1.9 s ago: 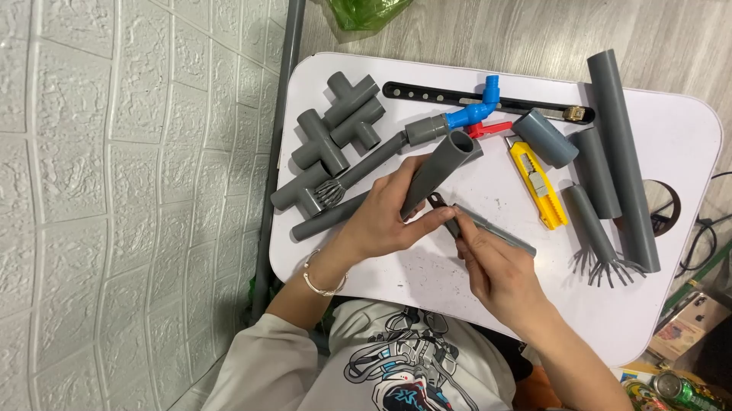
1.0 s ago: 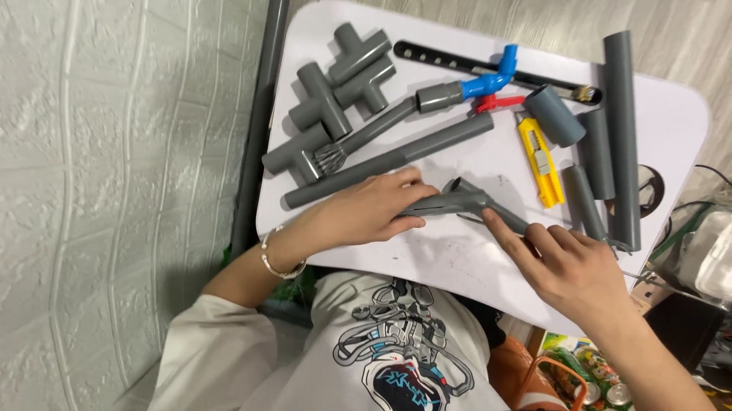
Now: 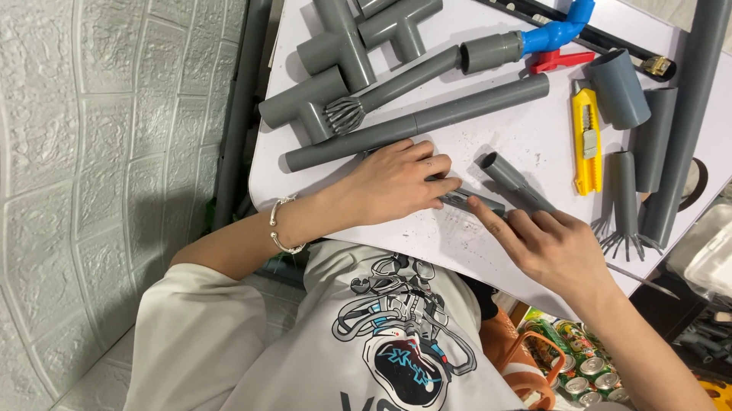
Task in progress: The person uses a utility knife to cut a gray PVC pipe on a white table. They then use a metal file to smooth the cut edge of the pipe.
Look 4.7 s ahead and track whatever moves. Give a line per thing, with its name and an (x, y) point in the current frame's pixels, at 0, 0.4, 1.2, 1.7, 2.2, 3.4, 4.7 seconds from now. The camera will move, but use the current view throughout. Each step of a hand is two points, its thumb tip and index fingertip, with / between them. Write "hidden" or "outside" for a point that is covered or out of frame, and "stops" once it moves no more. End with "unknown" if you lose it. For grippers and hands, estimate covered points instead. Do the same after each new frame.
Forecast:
right hand: (517, 219)/(471, 193) (516, 222)/(476, 196) (515, 223)/(477, 199) (511, 222)/(474, 196) (506, 223)/(467, 194) (519, 228)/(475, 202) (506, 231)/(462, 200)

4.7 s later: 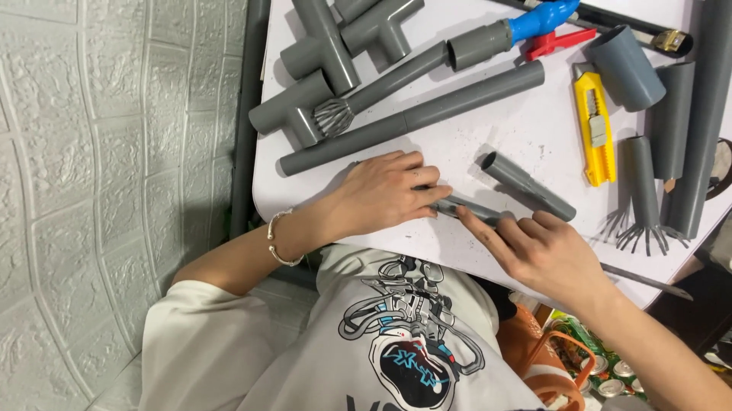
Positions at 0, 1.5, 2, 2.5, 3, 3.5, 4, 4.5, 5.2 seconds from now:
metal hacksaw blade: (613, 269) (616, 274) (626, 279) (618, 276) (501, 219) (497, 228) (494, 221) (616, 271) (615, 267)
right hand: (510, 228)/(462, 198) (512, 230)/(467, 200) (522, 233)/(478, 200) (495, 233)/(488, 180) (512, 238)/(531, 239) (502, 245)/(509, 275) (498, 242)/(501, 269) (505, 224)/(524, 225) (511, 223)/(518, 236)

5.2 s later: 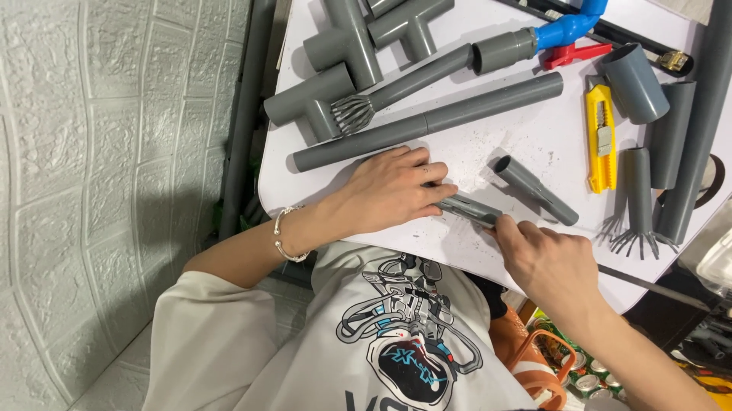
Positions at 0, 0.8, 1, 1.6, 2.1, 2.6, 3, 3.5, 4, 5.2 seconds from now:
right hand: (510, 226)/(517, 239) (503, 228)/(516, 236) (504, 224)/(518, 234) (501, 228)/(515, 243) (495, 221)/(508, 229) (509, 228)/(517, 240) (501, 222)/(514, 230) (500, 221)/(512, 235) (509, 217)/(519, 234) (512, 222)/(518, 237)

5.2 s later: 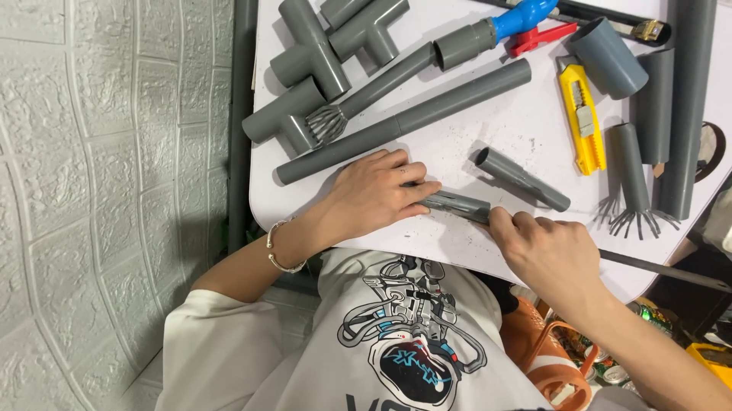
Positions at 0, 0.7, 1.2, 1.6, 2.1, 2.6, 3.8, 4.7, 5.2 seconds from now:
right hand: (505, 219)/(514, 233) (496, 217)/(507, 231) (499, 219)/(518, 223) (497, 217)/(517, 219) (499, 218)/(513, 229) (503, 219)/(513, 229) (506, 221)/(511, 233) (503, 218)/(516, 228) (497, 213)/(513, 208)

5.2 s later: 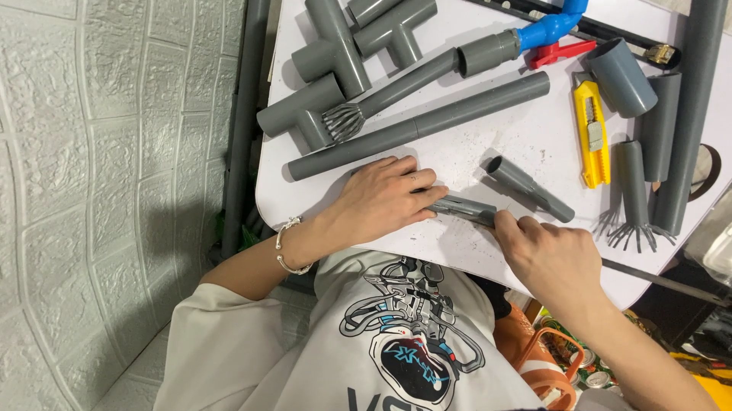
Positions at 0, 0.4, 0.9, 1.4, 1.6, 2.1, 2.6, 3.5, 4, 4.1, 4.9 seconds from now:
gray PVC pipe with slits: (444, 204) (444, 204) (443, 204) (444, 206) (445, 205) (446, 205) (445, 202) (489, 181) (524, 146) (535, 154) outside
metal hacksaw blade: (612, 265) (607, 268) (602, 266) (602, 263) (605, 266) (604, 263) (617, 264) (573, 246) (534, 202) stops
yellow utility knife: (591, 131) (591, 131) (591, 131) (591, 131) (591, 131) (591, 131) (591, 131) (591, 131) (605, 99) (597, 102) outside
left hand: (428, 214)/(443, 189) (434, 214)/(439, 191) (434, 214)/(439, 192) (436, 215)/(439, 192) (437, 214)/(439, 193) (430, 213)/(446, 188) (431, 211)/(445, 185) (476, 200)/(491, 160) (481, 184)/(514, 121) (494, 195)/(536, 125) outside
right hand: (500, 223)/(517, 219) (497, 227)/(510, 233) (495, 225)/(508, 233) (494, 224)/(509, 237) (503, 228)/(515, 241) (494, 220)/(514, 223) (496, 222)/(524, 224) (491, 198)/(503, 179) (598, 134)/(629, 108) (594, 133)/(625, 111) outside

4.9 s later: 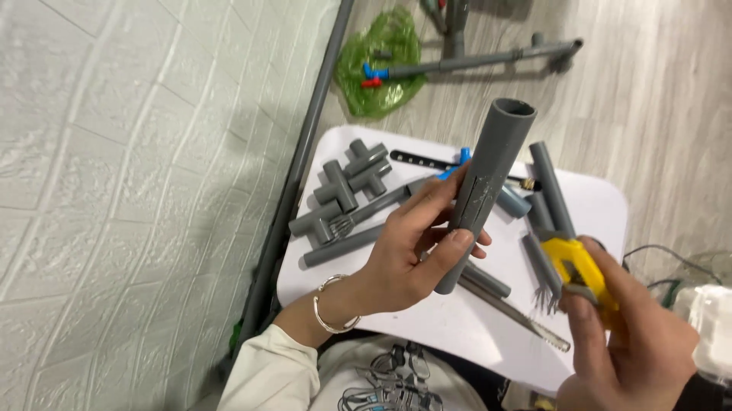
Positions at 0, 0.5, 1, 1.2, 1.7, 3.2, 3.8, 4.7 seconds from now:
gray PVC pipe with slits: (480, 190) (470, 175) (474, 183) (472, 181) (474, 183) (331, 172) (513, 147) (509, 169)
yellow utility knife: (581, 277) (535, 255) (524, 261) (525, 258) (506, 246) (456, 220) (528, 225) (533, 233)
left hand: (465, 239)/(474, 167) (468, 225)/(472, 147) (479, 238)/(472, 151) (479, 236)/(470, 150) (471, 221)/(470, 156) (338, 167)/(331, 146) (511, 188)/(521, 125) (508, 204)/(522, 142)
right hand: (569, 296)/(596, 249) (528, 279)/(567, 245) (518, 288)/(551, 242) (521, 283)/(554, 238) (510, 286)/(530, 242) (472, 261)/(490, 228) (548, 285)/(571, 219) (537, 271)/(542, 213)

